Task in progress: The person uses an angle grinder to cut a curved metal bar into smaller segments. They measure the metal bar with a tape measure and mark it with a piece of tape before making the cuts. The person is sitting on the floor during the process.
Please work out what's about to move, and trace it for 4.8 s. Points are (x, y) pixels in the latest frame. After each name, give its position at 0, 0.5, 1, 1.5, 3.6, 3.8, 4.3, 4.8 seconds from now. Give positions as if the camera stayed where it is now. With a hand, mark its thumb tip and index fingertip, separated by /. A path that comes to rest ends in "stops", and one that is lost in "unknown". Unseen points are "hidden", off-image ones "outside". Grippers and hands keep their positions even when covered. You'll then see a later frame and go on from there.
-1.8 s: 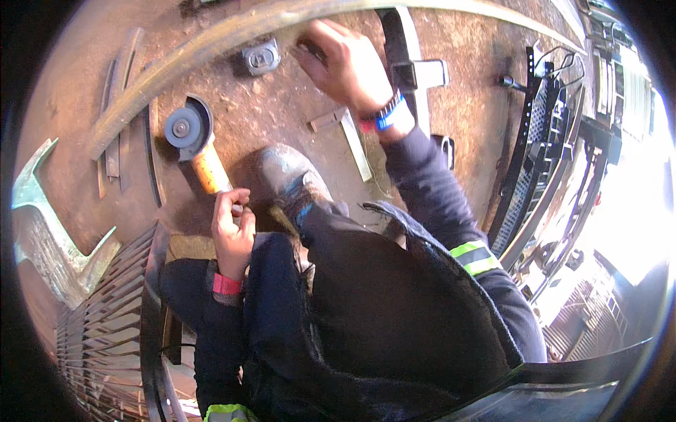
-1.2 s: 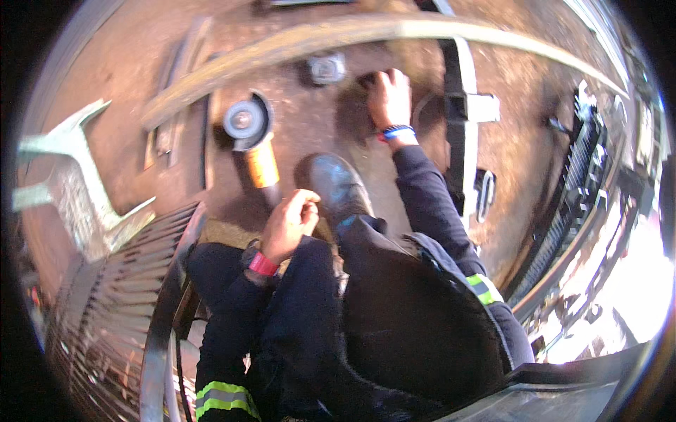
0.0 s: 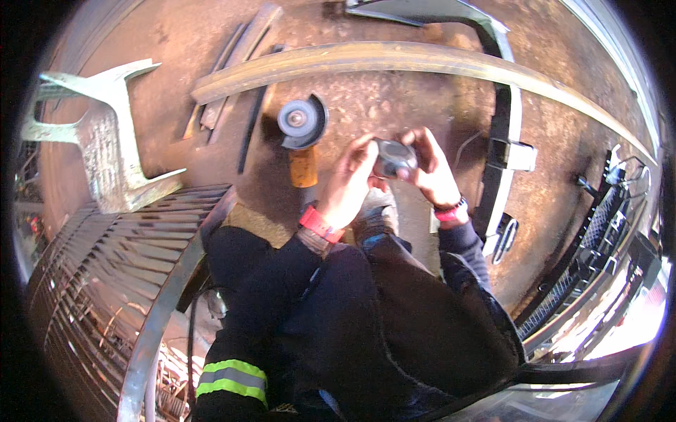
tape measure with green tape: (394, 159) (376, 152) (401, 69) (434, 59) (465, 103) (479, 99) (459, 102) (426, 75)
white chalk piece: hidden hidden hidden hidden (428, 95) (400, 87) (380, 74) (381, 69)
left hand: (370, 149)/(374, 137) (344, 151)/(344, 148) (190, 100)/(190, 99) (234, 84)/(219, 76) (402, 72)/(444, 53) (414, 83)/(446, 60) (407, 69)/(427, 49) (410, 66)/(429, 47)
right hand: (396, 169)/(402, 137) (368, 163)/(370, 139) (390, 72)/(399, 61) (414, 60)/(440, 53) (439, 105)/(425, 90) (409, 95)/(409, 91) (376, 83)/(387, 75) (382, 80)/(388, 67)

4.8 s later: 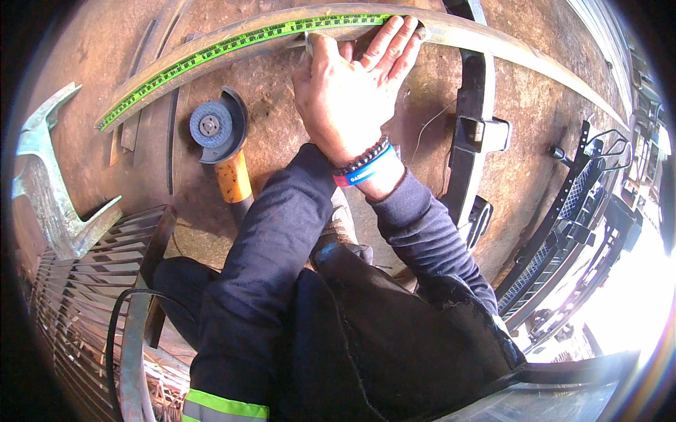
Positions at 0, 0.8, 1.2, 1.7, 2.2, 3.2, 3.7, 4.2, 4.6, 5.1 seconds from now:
tape measure with green tape: (372, 44) (347, 63) (428, 76) (401, 102) stops
metal try square: (392, 191) (392, 191) (392, 191) (393, 167) (383, 177) (292, 46) (291, 45) (294, 45) (292, 36) (293, 45)
white chalk piece: (307, 44) (327, 46) (439, 148) (398, 188) (400, 188) (320, 67) (320, 68) (338, 60) (308, 31) (313, 84)
left hand: (347, 35)/(374, 8) (402, 82)/(412, 30) (383, 94)/(412, 55) (265, 155)/(272, 131) (353, 191)/(360, 148) (250, 54)/(270, 17) (251, 54)/(263, 17) stops
right hand: (309, 58)/(318, 40) (341, 55)/(350, 43) (437, 156)/(434, 146) (393, 189)/(399, 193) (383, 185)/(393, 186) (293, 60)/(298, 79) (294, 63)/(299, 80) (325, 70)/(339, 49) (307, 50)/(319, 43) (311, 93)/(320, 88)

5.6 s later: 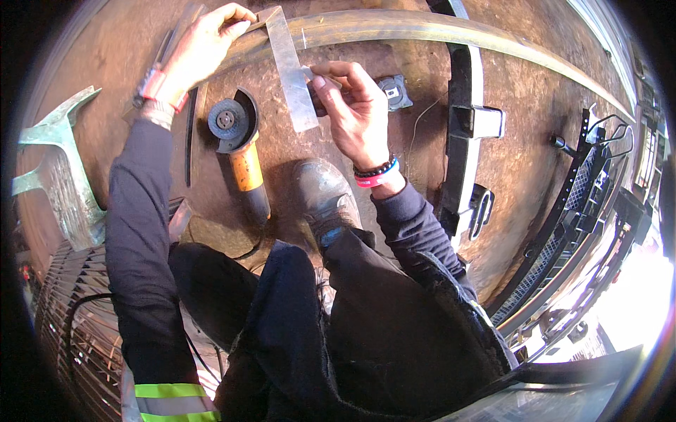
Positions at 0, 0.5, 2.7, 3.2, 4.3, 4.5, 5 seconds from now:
orange angle grinder: (245, 164) (245, 164) (245, 164) (245, 164) (266, 142) (269, 143) (436, 161)
metal try square: (287, 63) (291, 55) (296, 58) (291, 58) (391, 170) stops
white chalk piece: (308, 73) (309, 60) (303, 13) hidden (341, 127) stops
left hand: (243, 26)/(245, 22) (260, 56)/(265, 26) (259, 56)/(263, 24) (252, 56)/(261, 30) (291, 177)/(256, 169) (289, 189)/(268, 177) (368, 226)/(368, 168)
right hand: (316, 81)/(310, 74) (315, 80)/(303, 67) (300, 1)/(313, 11) (304, 45)/(313, 56) (392, 156)/(395, 141) (340, 190)/(340, 176) (419, 170)/(415, 145)

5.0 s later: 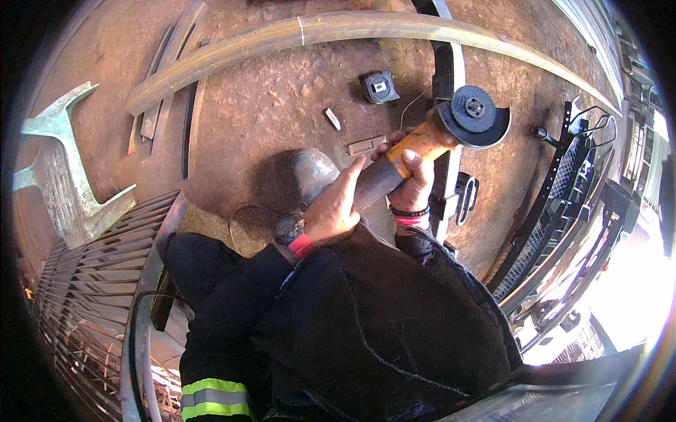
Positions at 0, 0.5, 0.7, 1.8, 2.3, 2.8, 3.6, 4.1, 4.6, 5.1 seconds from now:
orange angle grinder: (423, 146) (418, 140) (446, 142) (413, 147) (407, 141) (407, 141) (410, 139) (411, 138) (412, 134) (412, 131)
long curved metal bar: (354, 25) (354, 25) (354, 25) (412, 67) (408, 68) (409, 68) (410, 67) (409, 68) (414, 68) (417, 68)
left hand: (360, 211)/(359, 155) (342, 202)/(346, 151) (239, 101)/(218, 50) (266, 98)/(269, 72) (263, 96)/(269, 68) stops
right hand: (407, 155)/(402, 134) (398, 153)/(403, 133) (417, 151)/(427, 131) (397, 178)/(416, 143) (393, 172)/(411, 138) (393, 171)/(410, 137) (397, 167)/(411, 134) (397, 165)/(413, 136) (397, 161)/(412, 133) (397, 157)/(411, 129)

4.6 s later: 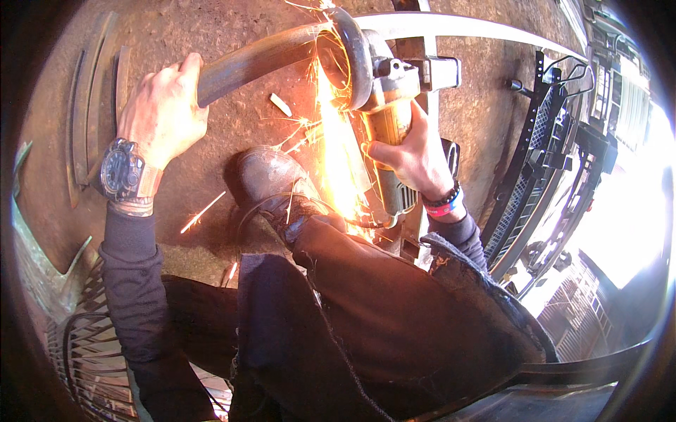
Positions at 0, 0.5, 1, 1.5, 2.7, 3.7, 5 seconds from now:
orange angle grinder: (387, 111) (385, 107) (385, 100) (385, 96) (383, 96) (384, 98) (379, 109)
long curved metal bar: (375, 25) (380, 25) (380, 25) (382, 22) stops
right hand: (369, 144)/(380, 106) (368, 140)/(379, 101) (368, 131)/(379, 97) (364, 124)/(377, 89) (365, 123)/(381, 90) (366, 130)/(384, 96) (365, 139)/(388, 107)

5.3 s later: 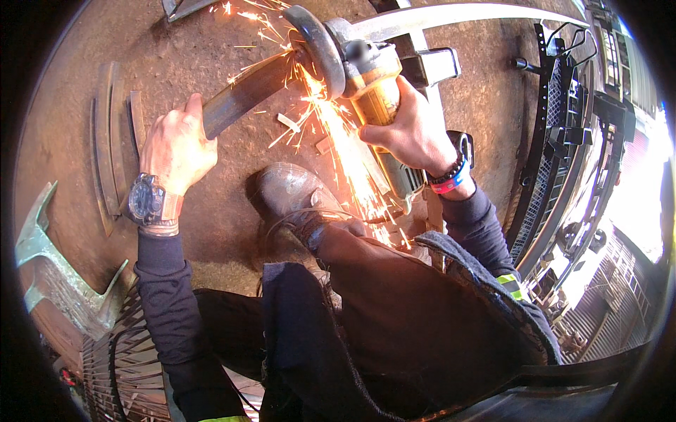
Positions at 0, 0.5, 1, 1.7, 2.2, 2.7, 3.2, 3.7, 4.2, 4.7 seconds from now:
orange angle grinder: (374, 98) (380, 113) (375, 100) (375, 100) (380, 118) (376, 99) (378, 114) (374, 103) (376, 111) (376, 112)
right hand: (363, 129)/(384, 95) (369, 145)/(388, 110) (363, 133)/(386, 101) (361, 133)/(385, 100) (371, 149)/(390, 115) (360, 131)/(384, 99) (366, 145)/(388, 113) (362, 135)/(383, 102) (364, 143)/(385, 110) (365, 142)/(380, 105)

